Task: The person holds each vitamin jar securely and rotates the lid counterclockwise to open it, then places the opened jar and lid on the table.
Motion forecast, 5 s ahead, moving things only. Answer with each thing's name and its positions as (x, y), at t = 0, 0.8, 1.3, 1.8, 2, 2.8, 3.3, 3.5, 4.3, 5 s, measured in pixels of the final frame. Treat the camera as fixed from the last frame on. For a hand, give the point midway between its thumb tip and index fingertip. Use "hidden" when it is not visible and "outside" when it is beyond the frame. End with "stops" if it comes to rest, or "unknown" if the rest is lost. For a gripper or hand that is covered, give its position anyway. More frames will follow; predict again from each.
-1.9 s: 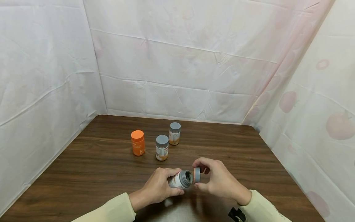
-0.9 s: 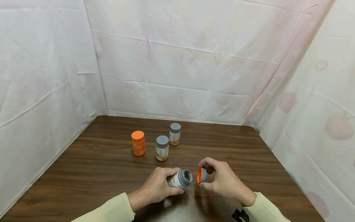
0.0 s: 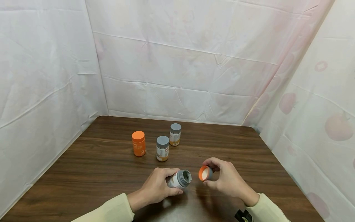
gray vitamin jar with white and orange label: (179, 179) (177, 177) (175, 177) (172, 174) (171, 172) (166, 170) (164, 169) (163, 168) (156, 164) (145, 160)
gray lid with orange and white inside: (206, 173) (210, 171) (213, 168) (215, 165) (216, 164) (219, 158) stops
left hand: (183, 186) (181, 184) (179, 183) (176, 181) (174, 178) (170, 174) (167, 172) (167, 171) (159, 166) (146, 161)
right hand: (203, 176) (208, 173) (212, 170) (215, 167) (216, 165) (218, 160) (220, 161) (221, 162) (220, 155) (210, 159)

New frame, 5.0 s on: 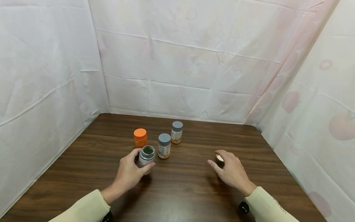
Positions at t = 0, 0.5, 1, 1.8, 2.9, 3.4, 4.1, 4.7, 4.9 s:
gray vitamin jar with white and orange label: (146, 157) (139, 152) (132, 148) (125, 144) (119, 141) stops
left hand: (148, 159) (140, 154) (132, 149) (124, 144) (117, 141) (115, 134) (129, 128) (137, 134) (138, 136)
right hand: (211, 157) (207, 163) (205, 169) (205, 173) stops

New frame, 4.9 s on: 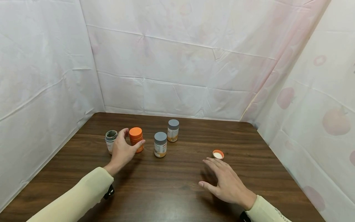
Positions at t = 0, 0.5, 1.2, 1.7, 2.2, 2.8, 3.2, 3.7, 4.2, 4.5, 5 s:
orange vitamin jar with orange lid: (136, 139) (136, 139) (136, 139) (137, 141) (139, 146) (144, 150) (149, 154) (156, 157) (162, 158) (165, 160) (171, 162)
left hand: (133, 136) (134, 137) (135, 138) (136, 140) (138, 145) (145, 149) (151, 153) (157, 158) (163, 161) (167, 163) (172, 165)

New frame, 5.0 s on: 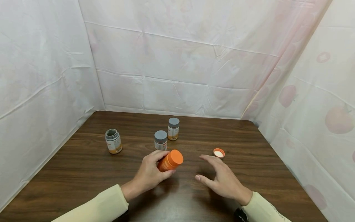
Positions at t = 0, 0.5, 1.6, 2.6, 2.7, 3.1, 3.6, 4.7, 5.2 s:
orange vitamin jar with orange lid: (171, 161) (176, 163) (183, 168) stops
left hand: (173, 164) (178, 166) (184, 172) (185, 174) stops
right hand: (198, 168) (196, 167) (189, 167) (185, 170) (186, 171) (186, 171) (186, 171) (188, 170) (186, 167)

